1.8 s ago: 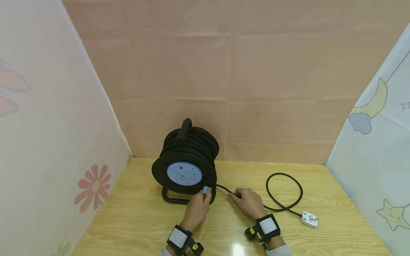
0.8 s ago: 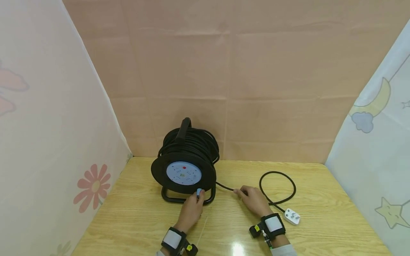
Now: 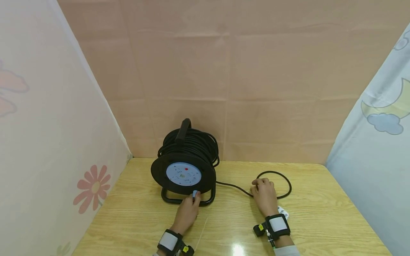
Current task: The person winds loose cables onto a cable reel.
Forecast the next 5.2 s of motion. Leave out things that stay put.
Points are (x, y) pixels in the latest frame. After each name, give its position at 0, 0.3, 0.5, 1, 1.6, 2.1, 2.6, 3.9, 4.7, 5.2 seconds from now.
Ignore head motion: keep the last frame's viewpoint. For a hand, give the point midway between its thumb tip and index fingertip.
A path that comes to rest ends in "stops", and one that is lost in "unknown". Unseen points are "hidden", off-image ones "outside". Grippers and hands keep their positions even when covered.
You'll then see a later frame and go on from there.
left hand: (200, 201) (199, 201) (198, 201) (197, 201) (193, 201) (190, 201) (186, 201) (179, 200) (174, 196) (171, 195)
right hand: (256, 188) (260, 189) (260, 189) (263, 183) (266, 181) (267, 181) (268, 180) (272, 178) (274, 176) (276, 176)

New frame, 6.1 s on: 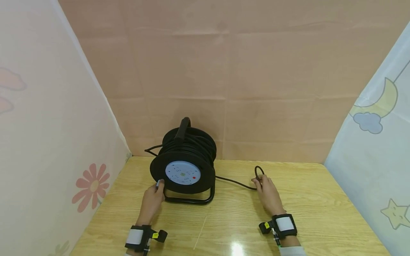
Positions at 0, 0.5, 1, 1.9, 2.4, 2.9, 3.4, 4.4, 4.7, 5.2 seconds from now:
black power cable with white plug: (256, 187) (250, 187) (259, 188) (265, 189) (267, 190) (264, 188) (261, 182) (254, 177) (254, 177) (251, 179)
left hand: (163, 189) (163, 189) (163, 188) (160, 184) (157, 180) (157, 176) (159, 172) (174, 165) (180, 165) (190, 166)
right hand: (259, 182) (253, 191) (264, 191) (272, 191) (274, 184) (270, 181) (277, 174) (270, 179) (267, 182) (262, 185)

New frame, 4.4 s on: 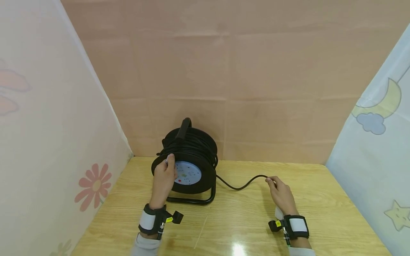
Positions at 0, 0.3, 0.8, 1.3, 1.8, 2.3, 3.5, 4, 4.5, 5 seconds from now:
black power cable with white plug: (255, 178) (255, 178) (253, 180) (251, 183) (250, 183) (249, 185) (243, 195) (242, 198) (241, 197) (240, 193)
left hand: (174, 166) (181, 165) (190, 167) (200, 170) (204, 171) (210, 174) (217, 187) (215, 190) (214, 193) (211, 196)
right hand: (272, 180) (269, 183) (263, 186) (258, 189) (257, 189) (253, 191) (248, 202) (247, 202) (247, 202) (246, 199)

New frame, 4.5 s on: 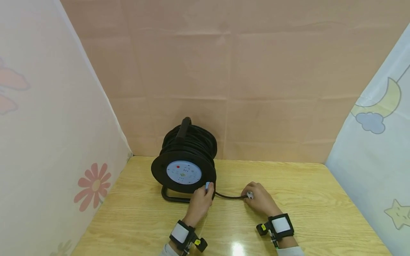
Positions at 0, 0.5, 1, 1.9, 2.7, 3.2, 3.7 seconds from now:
black power cable with white plug: (242, 197) (241, 192) (238, 186) (230, 188) (224, 188) (219, 188) hidden
left hand: (214, 193) (211, 196) (206, 198) (197, 200) (187, 200) (180, 198) unknown
right hand: (247, 201) (246, 198) (242, 190) (234, 193) (230, 191) (222, 191) unknown

